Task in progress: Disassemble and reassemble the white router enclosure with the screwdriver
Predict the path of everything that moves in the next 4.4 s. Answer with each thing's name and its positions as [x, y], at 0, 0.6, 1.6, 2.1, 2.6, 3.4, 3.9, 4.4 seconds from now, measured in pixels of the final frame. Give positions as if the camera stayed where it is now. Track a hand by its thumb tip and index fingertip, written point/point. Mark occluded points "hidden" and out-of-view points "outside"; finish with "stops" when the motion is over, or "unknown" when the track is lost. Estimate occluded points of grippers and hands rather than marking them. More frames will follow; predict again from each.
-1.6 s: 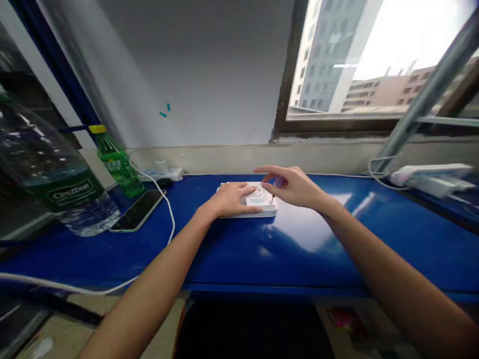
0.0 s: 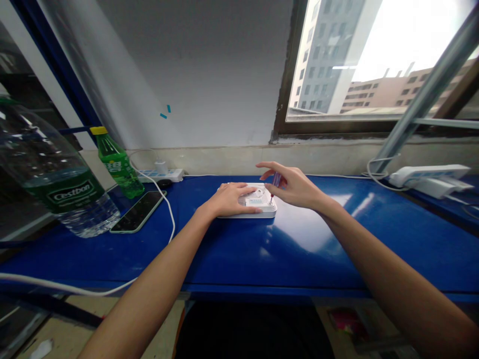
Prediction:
purple-handled screwdriver: [276, 185] [276, 185] [276, 184] [276, 186] [276, 186] [280, 182] [284, 175] [292, 172]
left hand: [262, 212]/[257, 189] [262, 212]/[257, 189] [261, 212]/[257, 189] [262, 213]/[257, 188] [262, 212]/[257, 188] [261, 212]/[257, 189] [265, 198]/[265, 201] [276, 201]/[274, 191]
right hand: [269, 186]/[256, 167] [271, 186]/[256, 164] [268, 185]/[257, 171] [271, 187]/[258, 170] [269, 190]/[258, 168] [274, 186]/[264, 159] [274, 180]/[273, 148] [284, 178]/[283, 147]

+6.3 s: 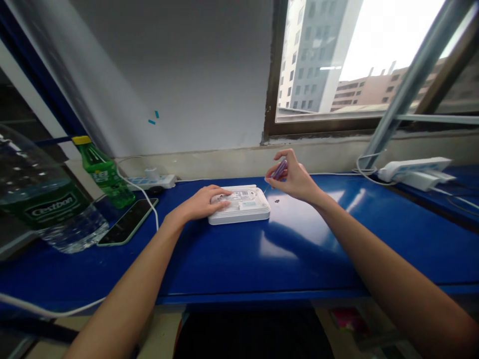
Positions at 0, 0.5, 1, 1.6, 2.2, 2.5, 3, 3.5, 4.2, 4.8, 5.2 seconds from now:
white router: [239, 204] [234, 196] [239, 200] [239, 202] [244, 203] stops
purple-handled screwdriver: [278, 173] [269, 178] [271, 180] [261, 191] [266, 190] stops
left hand: [229, 203]/[232, 194] [240, 208]/[235, 195] [225, 218]/[240, 198] [243, 221]/[246, 198] [248, 226]/[251, 199] stops
right hand: [267, 180]/[274, 161] [258, 187]/[263, 166] [262, 188]/[262, 167] [248, 197]/[249, 182] [254, 188]/[244, 181] [254, 191]/[244, 177] [254, 193]/[243, 183] [260, 196]/[241, 176] [259, 193]/[242, 174] [259, 190]/[245, 183] [260, 193]/[243, 181]

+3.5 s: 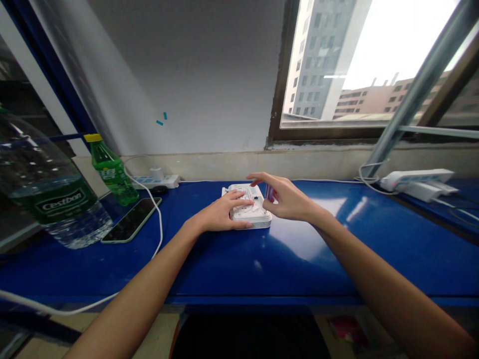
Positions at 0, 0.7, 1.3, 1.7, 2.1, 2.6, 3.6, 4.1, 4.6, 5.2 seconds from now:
purple-handled screwdriver: [269, 195] [270, 195] [270, 195] [271, 195] [271, 195] [271, 195] [271, 193] [270, 194] [271, 193] [278, 182]
right hand: [265, 200]/[248, 179] [265, 197]/[248, 178] [265, 194]/[251, 186] [265, 197]/[249, 185] [264, 199]/[250, 185] [263, 194]/[251, 184] [264, 195]/[251, 183] [261, 198]/[251, 182] [262, 200]/[259, 185] [268, 190]/[271, 170]

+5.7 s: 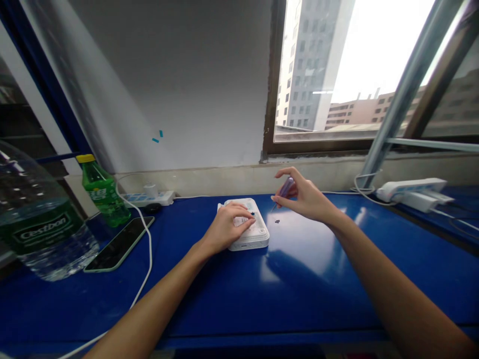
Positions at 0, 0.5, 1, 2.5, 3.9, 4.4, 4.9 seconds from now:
white router: [245, 224] [245, 224] [245, 224] [243, 224] [231, 235] stops
purple-handled screwdriver: [284, 190] [303, 190] [302, 191] [281, 203] hidden hidden hidden
small red screwdriver: hidden hidden hidden hidden [256, 216] [234, 197] [237, 211]
left hand: [255, 220]/[257, 220] [282, 218]/[280, 215] [281, 220]/[279, 215] [246, 244]/[247, 204] [250, 221]/[254, 222] [227, 187]/[226, 189] [244, 201]/[240, 200]
right hand: [274, 199]/[276, 180] [295, 196]/[294, 179] [295, 197]/[293, 179] [276, 208]/[272, 208] [267, 221]/[261, 209] [268, 215]/[267, 208] [268, 216]/[266, 210]

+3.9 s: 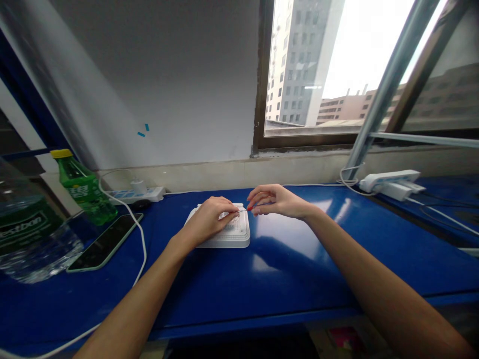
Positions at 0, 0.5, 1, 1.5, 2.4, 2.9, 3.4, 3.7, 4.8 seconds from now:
small red screwdriver: [245, 209] [222, 191] [225, 205] [239, 206] [239, 205] [241, 209] [247, 206] [261, 203] [263, 217]
left hand: [238, 214]/[243, 215] [215, 182]/[214, 184] [232, 194]/[228, 194] [241, 213]/[243, 208] [237, 208]/[241, 206] [240, 214]/[237, 201] [226, 191]/[223, 180] [242, 230]/[238, 202] [235, 250]/[236, 205]
right hand: [254, 214]/[249, 202] [256, 208]/[256, 202] [256, 209]/[255, 203] [259, 203]/[259, 197] [258, 202]/[256, 200] [247, 215]/[244, 210] [250, 212]/[244, 203] [263, 213]/[254, 206] [264, 226]/[258, 225]

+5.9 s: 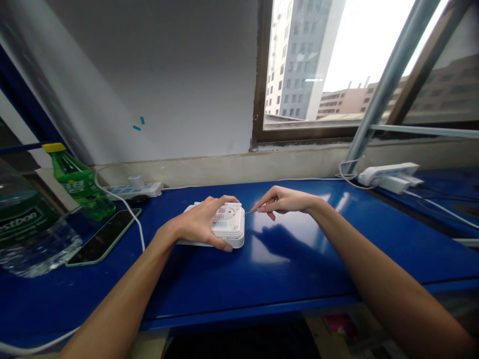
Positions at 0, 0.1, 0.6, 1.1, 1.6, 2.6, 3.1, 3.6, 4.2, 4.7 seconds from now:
white router: [216, 224] [216, 224] [217, 224] [215, 223] [216, 210] [218, 211] [223, 210] stops
small red screwdriver: [259, 207] [260, 208] [260, 209] [259, 209] [249, 195] [257, 208] [259, 206] [255, 211] [251, 209] [255, 215]
left hand: [230, 252]/[240, 203] [231, 252]/[240, 203] [230, 251]/[239, 203] [229, 250]/[238, 202] [233, 230]/[230, 178] [225, 200]/[215, 192] [233, 234]/[229, 189] [228, 234]/[231, 189] [227, 235]/[231, 190] [234, 237]/[235, 195]
right hand: [260, 213]/[253, 213] [259, 213]/[252, 214] [260, 214]/[253, 215] [255, 214]/[249, 215] [248, 197]/[244, 203] [255, 216]/[247, 211] [259, 213]/[252, 212] [258, 213]/[250, 216] [255, 213]/[247, 215] [258, 218]/[250, 220]

